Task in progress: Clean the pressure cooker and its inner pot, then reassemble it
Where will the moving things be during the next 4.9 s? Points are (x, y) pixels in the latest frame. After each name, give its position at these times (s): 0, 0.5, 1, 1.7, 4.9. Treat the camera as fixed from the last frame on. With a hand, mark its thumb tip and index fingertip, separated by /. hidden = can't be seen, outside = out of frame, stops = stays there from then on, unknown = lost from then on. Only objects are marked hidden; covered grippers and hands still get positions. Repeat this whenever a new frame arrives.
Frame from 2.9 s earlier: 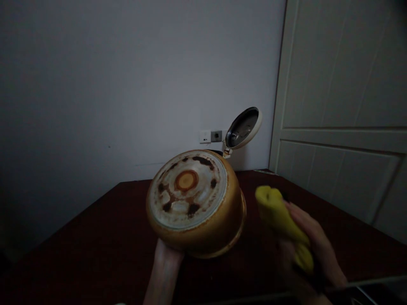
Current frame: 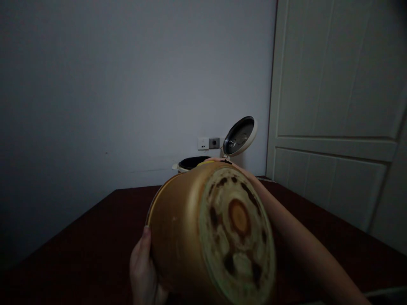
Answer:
golden inner pot: (210, 233) (195, 214) (180, 206) (189, 201) (211, 229)
yellow and black cleaning cloth: hidden (237, 169) (228, 207) (194, 247) (184, 172)
left hand: (155, 227)/(159, 224) (161, 216)/(164, 200) (153, 220)/(153, 203) (141, 197)/(160, 199) (170, 219)/(176, 211)

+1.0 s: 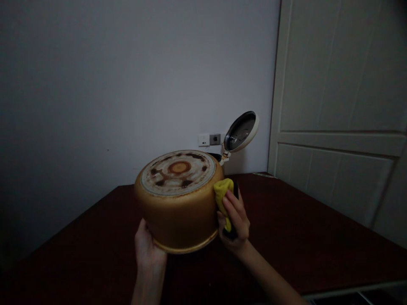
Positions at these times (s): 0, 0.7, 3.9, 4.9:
golden inner pot: (180, 202) (188, 196) (210, 223) (203, 216)
yellow and black cleaning cloth: (226, 202) (193, 241) (183, 168) (180, 197)
left hand: (154, 214)/(153, 199) (140, 193)/(159, 194) (170, 213)/(176, 206) (173, 212)/(177, 203)
right hand: (221, 212)/(225, 200) (192, 271)/(176, 265) (194, 176)/(174, 165) (185, 198)/(170, 190)

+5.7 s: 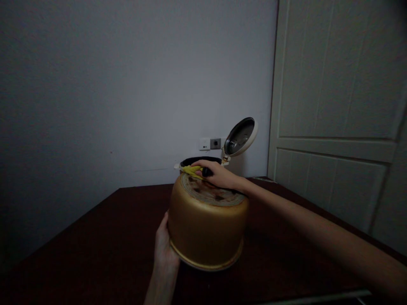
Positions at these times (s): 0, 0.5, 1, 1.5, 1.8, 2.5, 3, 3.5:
golden inner pot: (200, 218) (207, 221) (199, 218) (187, 198) (207, 210) (209, 219) (214, 221) (216, 223)
yellow and black cleaning cloth: (195, 171) (191, 173) (206, 179) (235, 181) (247, 202) (250, 233) (250, 234) (259, 234)
right hand: (198, 174)/(190, 169) (194, 175)/(185, 169) (207, 186)/(199, 180) (229, 158)/(222, 159) (234, 170)/(223, 176) (238, 202)/(228, 204) (242, 209)/(234, 210) (251, 207)/(242, 203)

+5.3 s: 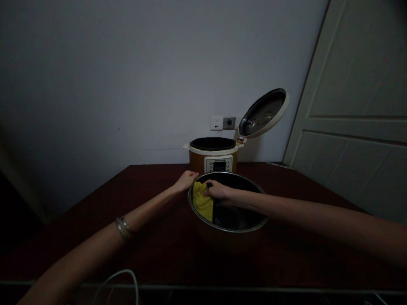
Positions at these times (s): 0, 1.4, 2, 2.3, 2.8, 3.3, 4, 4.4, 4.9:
yellow and black cleaning cloth: (203, 200) (225, 230) (224, 231) (207, 210) (189, 205) (206, 176) (253, 205) (285, 224) (285, 224)
left hand: (199, 174)/(199, 183) (199, 174)/(198, 181) (198, 175)/(198, 182) (198, 173)/(198, 180) (188, 227)/(197, 198) (201, 226)/(199, 182) (186, 201)/(191, 188) (194, 178)/(192, 184) (194, 190)/(188, 192)
right hand: (203, 195)/(197, 189) (219, 240)/(230, 235) (217, 251)/(213, 225) (193, 207)/(199, 202) (192, 210)/(185, 198) (209, 174)/(203, 170) unknown

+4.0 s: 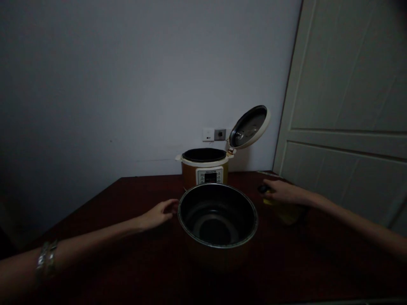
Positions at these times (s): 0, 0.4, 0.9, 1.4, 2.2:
golden inner pot: (218, 225) (218, 225) (218, 220) (217, 173) (200, 133)
yellow and black cleaning cloth: (243, 217) (275, 236) (275, 236) (275, 236) hidden
left hand: (176, 216)/(182, 202) (185, 191)/(183, 197) (185, 204)/(179, 206) (178, 149)/(168, 152) (183, 122)/(177, 120)

